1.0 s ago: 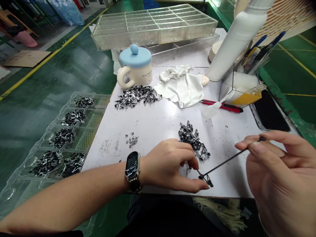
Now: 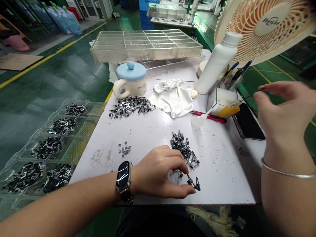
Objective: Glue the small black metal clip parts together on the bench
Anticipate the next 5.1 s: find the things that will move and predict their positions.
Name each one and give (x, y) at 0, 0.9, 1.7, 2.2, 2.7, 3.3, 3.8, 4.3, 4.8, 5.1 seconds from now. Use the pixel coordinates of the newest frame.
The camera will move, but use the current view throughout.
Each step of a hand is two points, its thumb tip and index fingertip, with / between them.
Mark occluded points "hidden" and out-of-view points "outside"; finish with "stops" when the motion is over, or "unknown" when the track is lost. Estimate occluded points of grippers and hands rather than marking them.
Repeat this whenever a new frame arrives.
black V-shaped metal clip frame: (194, 184) (196, 194) (194, 194) (196, 190) (195, 187) (195, 185) (194, 181) (192, 180) (193, 185) (193, 186)
tiny silver metal insert: hidden hidden hidden hidden hidden (238, 157) (240, 170) (214, 185) (198, 178) (197, 178)
left hand: (194, 192)/(187, 175) (198, 205)/(195, 183) (199, 210)/(190, 184) (195, 199)/(187, 180) (194, 194)/(189, 179) (192, 192)/(188, 177) (192, 189)/(188, 174) (194, 190)/(186, 172) (195, 196)/(187, 176) (195, 197)/(187, 176)

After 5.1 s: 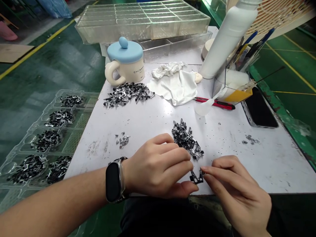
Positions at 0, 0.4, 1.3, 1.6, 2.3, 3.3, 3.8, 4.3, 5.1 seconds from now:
thin black rod tool: (264, 78) (264, 78) (264, 78) (264, 78) (264, 78) (250, 111) (240, 135) outside (266, 78)
black V-shaped metal clip frame: (197, 178) (197, 178) (206, 181) (202, 174) (199, 171) (191, 155) (192, 155) (190, 155) (193, 164)
tiny silver metal insert: (201, 170) (203, 170) (216, 170) hidden hidden hidden hidden hidden hidden
left hand: (199, 191)/(190, 168) (199, 190)/(191, 168) (203, 194)/(200, 168) (205, 173)/(202, 169) (201, 170)/(193, 169) (193, 152)/(186, 154) (193, 153)/(187, 155) (193, 153)/(185, 154) (197, 162)/(191, 162)
right hand: (206, 177)/(202, 169) (205, 177)/(203, 173) (209, 184)/(216, 171) (206, 174)/(208, 164) (222, 161)/(233, 139) unknown

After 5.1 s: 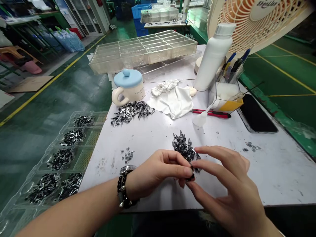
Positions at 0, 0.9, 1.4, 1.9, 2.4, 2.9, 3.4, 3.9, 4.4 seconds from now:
black V-shaped metal clip frame: (191, 175) (194, 173) (192, 157) (197, 162) (198, 168) hidden hidden hidden hidden
black V-shaped metal clip frame: hidden hidden hidden hidden (161, 134) (187, 174) (193, 166) (191, 163) (194, 164)
small translucent glue bottle: (200, 119) (200, 119) (200, 119) (200, 119) (200, 119) (200, 119) (200, 119) (200, 119) (259, 114)
left hand: (194, 174)/(189, 173) (199, 180)/(193, 173) (142, 117)/(142, 113) (141, 119)/(138, 121) (159, 138)/(157, 140) (186, 188)/(186, 171) (191, 174)/(188, 158) (190, 171)/(186, 154) (194, 175)/(188, 156)
right hand: (194, 176)/(193, 167) (197, 176)/(195, 168) (188, 162)/(190, 150) (195, 172)/(199, 155) (202, 176)/(199, 164) (191, 177)/(190, 174) (197, 166)/(199, 168) (197, 124)/(205, 119) (275, 103)/(251, 112)

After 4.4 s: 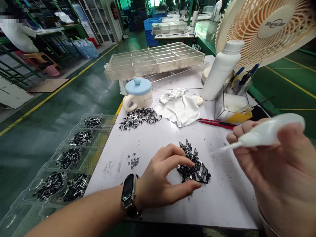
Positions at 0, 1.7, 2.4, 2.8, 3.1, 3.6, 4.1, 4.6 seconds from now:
black V-shaped metal clip frame: (201, 176) (202, 184) (202, 184) (210, 205) outside outside outside (214, 226)
small translucent glue bottle: (269, 132) (261, 150) (265, 136) (213, 128) (207, 129) stops
tiny silver metal insert: hidden hidden hidden hidden hidden (132, 157) (144, 142) (241, 163)
left hand: (201, 188)/(195, 167) (201, 192)/(196, 173) (200, 191)/(196, 172) (211, 219)/(203, 189) outside/(218, 233) outside outside/(215, 233) outside/(207, 206)
right hand: (286, 122)/(261, 128) (259, 143)/(250, 148) (271, 127)/(260, 137) (207, 131)/(222, 126) (216, 129)/(231, 124) (136, 154)/(133, 158) (148, 142)/(146, 144) (236, 162)/(237, 159)

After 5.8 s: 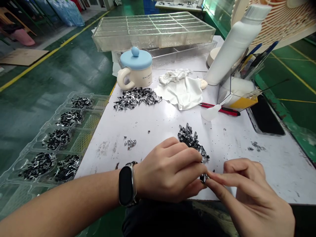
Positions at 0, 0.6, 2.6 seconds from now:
left hand: (205, 183)/(204, 169) (206, 186)/(205, 170) (210, 188)/(200, 169)
right hand: (212, 181)/(211, 179) (211, 182)/(213, 180) (278, 83)/(284, 71)

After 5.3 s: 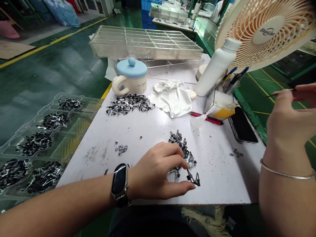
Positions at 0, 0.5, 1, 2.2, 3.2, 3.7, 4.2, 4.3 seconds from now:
tiny silver metal insert: hidden hidden (232, 153) (225, 177) (201, 178) stops

